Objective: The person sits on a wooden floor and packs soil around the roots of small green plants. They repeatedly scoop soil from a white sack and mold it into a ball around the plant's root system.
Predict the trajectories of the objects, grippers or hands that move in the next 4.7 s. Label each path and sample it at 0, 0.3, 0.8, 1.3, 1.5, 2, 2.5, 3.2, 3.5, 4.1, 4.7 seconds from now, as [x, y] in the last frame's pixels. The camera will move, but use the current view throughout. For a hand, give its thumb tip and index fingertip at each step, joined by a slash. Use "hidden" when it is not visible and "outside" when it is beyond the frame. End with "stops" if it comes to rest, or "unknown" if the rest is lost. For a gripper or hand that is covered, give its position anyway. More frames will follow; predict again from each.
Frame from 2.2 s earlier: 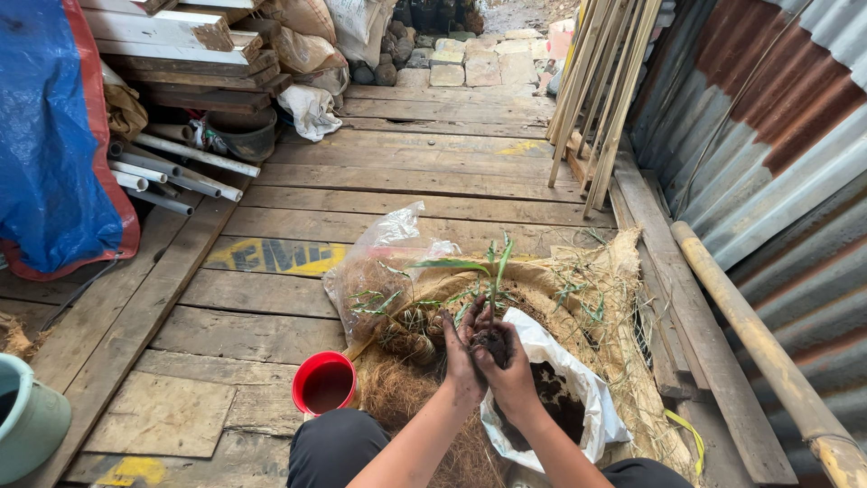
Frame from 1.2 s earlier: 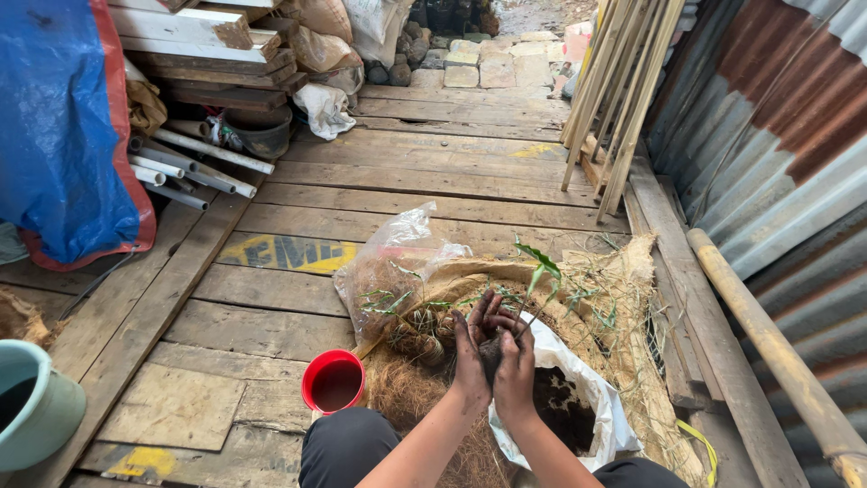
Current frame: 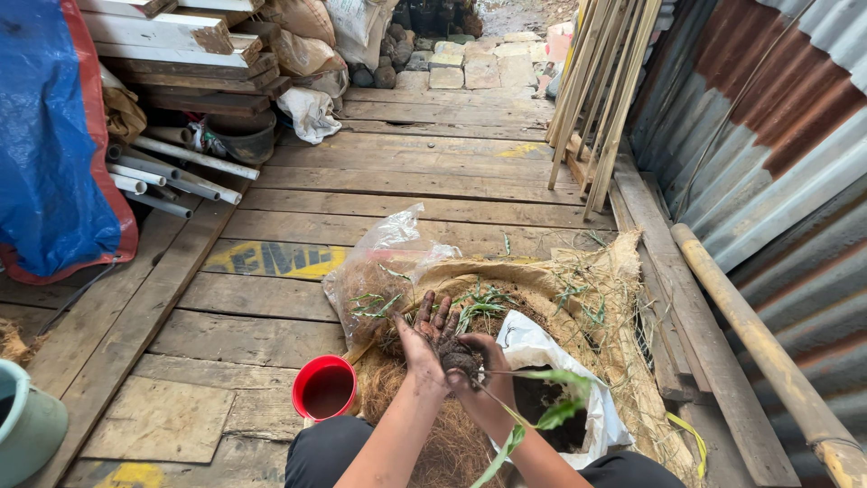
green seedling with soil root ball: [463, 366] [447, 367] [451, 341] [447, 326] [441, 321] [428, 315] [421, 314] [426, 322] [427, 320] [417, 330] [429, 328]
left hand: [396, 318]/[433, 296] [384, 312]/[426, 291] [405, 310]/[438, 313] [409, 311]/[442, 301] [408, 309]/[442, 299] [437, 308]/[436, 302] [425, 304]/[427, 293] [408, 302]/[428, 298] [404, 305]/[427, 297] [395, 303]/[410, 304] [411, 304]/[427, 311]
right hand: [449, 370]/[460, 345] [419, 372]/[439, 345] [425, 346]/[434, 331] [432, 340]/[451, 299] [436, 340]/[450, 304] [437, 351]/[444, 307] [434, 353]/[439, 309] [437, 352]/[444, 315] [436, 351]/[451, 310] [440, 354]/[441, 330] [441, 352]/[446, 324]

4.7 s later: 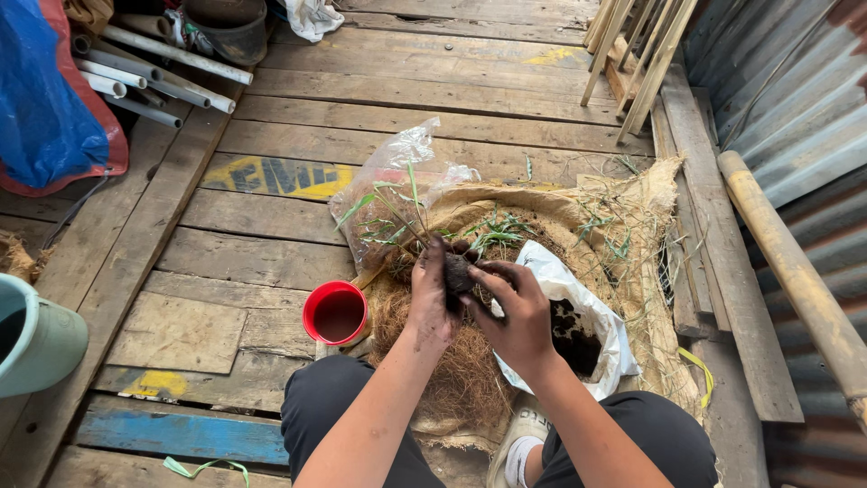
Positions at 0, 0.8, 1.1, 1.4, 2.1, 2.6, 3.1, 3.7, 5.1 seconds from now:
green seedling with soil root ball: [452, 271] [471, 262] [469, 264] [470, 261] [464, 267] [445, 278] [440, 280] [453, 337] [489, 280]
left hand: [432, 243]/[450, 249] [447, 253]/[468, 235] [449, 254]/[472, 243] [452, 246]/[473, 237] [455, 253]/[470, 251] [432, 255]/[452, 261] [419, 265]/[446, 273] [441, 340]/[446, 312] [499, 314]/[485, 249]
right hand: [466, 299]/[474, 268] [492, 281]/[496, 251] [480, 299]/[489, 258] [469, 294]/[493, 251] [473, 294]/[486, 270] [458, 307]/[463, 285] [447, 320]/[447, 293] [471, 361]/[458, 340] [496, 312]/[501, 258]

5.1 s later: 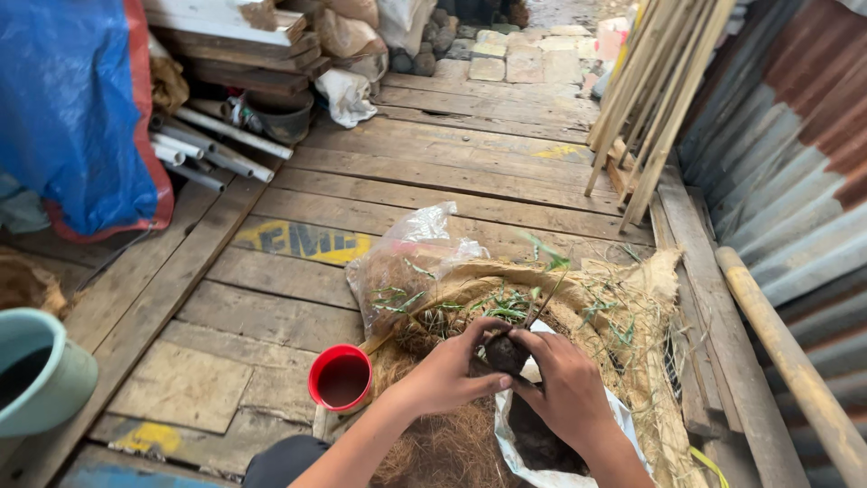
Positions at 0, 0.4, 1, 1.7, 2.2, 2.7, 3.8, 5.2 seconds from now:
green seedling with soil root ball: [505, 351] [498, 335] [508, 333] [515, 343] [517, 343] [518, 348] [523, 340] [515, 333]
left hand: [512, 384]/[503, 322] [495, 371]/[492, 308] [494, 359]/[499, 318] [494, 354]/[498, 329] [502, 365]/[506, 323] [504, 362]/[506, 338] [504, 360]/[513, 333] [509, 363]/[503, 325]
right hand: [510, 383]/[517, 332] [499, 374]/[518, 307] [500, 365]/[522, 316] [506, 372]/[524, 329] [519, 368]/[531, 334] [520, 372]/[527, 343] [518, 367]/[542, 333] [529, 346]/[528, 329]

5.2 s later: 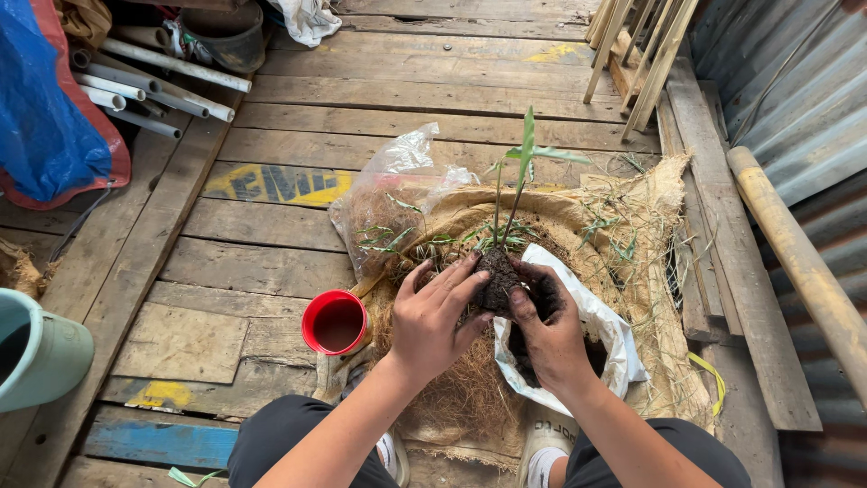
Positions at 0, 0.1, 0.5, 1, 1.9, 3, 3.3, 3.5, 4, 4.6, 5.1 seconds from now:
green seedling with soil root ball: [496, 278] [496, 278] [499, 277] [475, 307] [465, 302] [444, 296] [448, 297] [452, 301] [482, 296] [484, 292] [479, 300]
left hand: [492, 313]/[481, 272] [490, 310]/[481, 271] [492, 315]/[481, 269] [457, 281]/[479, 290] [446, 281]/[470, 282] [429, 272]/[445, 276] [431, 273]/[447, 280] [434, 274]/[454, 282] [464, 274]/[487, 282] [465, 272]/[485, 276] [462, 279]/[480, 284]
right hand: [513, 290]/[512, 270] [513, 291]/[511, 272] [516, 293]/[522, 263] [478, 319]/[476, 285] [486, 334]/[472, 307] [494, 340]/[504, 330] [505, 332]/[526, 316] [509, 321]/[538, 302] [494, 331]/[525, 315] [500, 355]/[535, 321] [498, 374]/[531, 336]

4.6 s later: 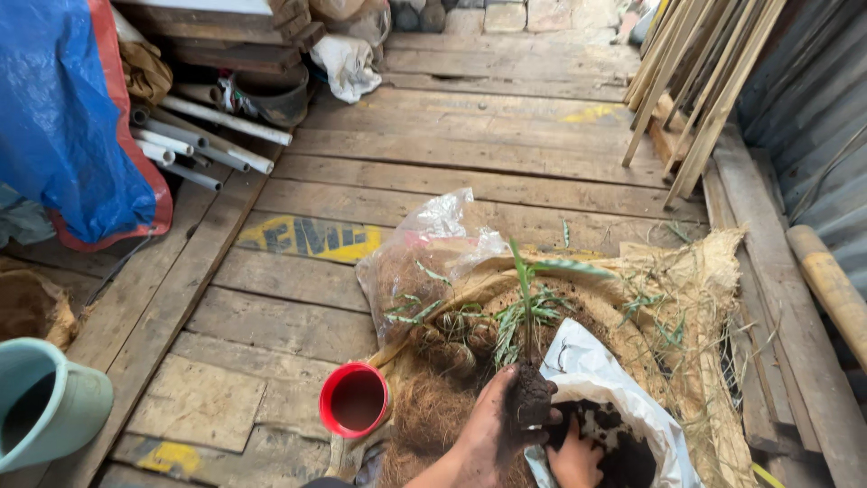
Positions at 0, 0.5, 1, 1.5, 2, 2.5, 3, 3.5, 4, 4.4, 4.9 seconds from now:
left hand: [508, 371]/[529, 376] [505, 382]/[525, 389] [494, 377]/[510, 383] [500, 377]/[518, 380] [497, 371]/[514, 372] stops
right hand: [537, 446]/[577, 409] [534, 470]/[572, 427] outside/[558, 452] [582, 440]/[613, 437] [600, 433]/[602, 440] [584, 455]/[608, 439] [575, 453]/[602, 447] [605, 434]/[608, 440] [599, 430]/[596, 430] [616, 423]/[597, 438] [635, 424]/[609, 441]

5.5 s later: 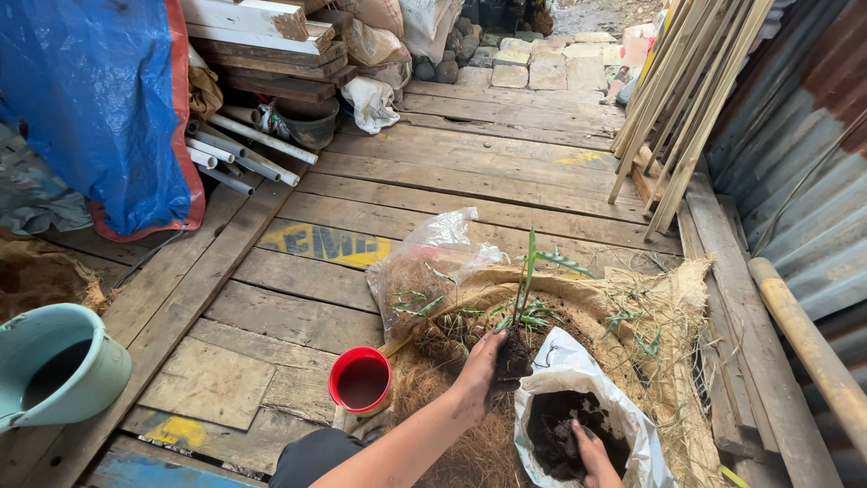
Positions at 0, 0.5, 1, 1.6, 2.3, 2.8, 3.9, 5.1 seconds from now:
right hand: [568, 413]/[568, 420] [581, 414]/[603, 409] [579, 423]/[591, 422] [590, 422]/[621, 419] [598, 414]/[576, 411] [613, 404]/[593, 419] [579, 403]/[594, 416] [596, 398]/[594, 409]

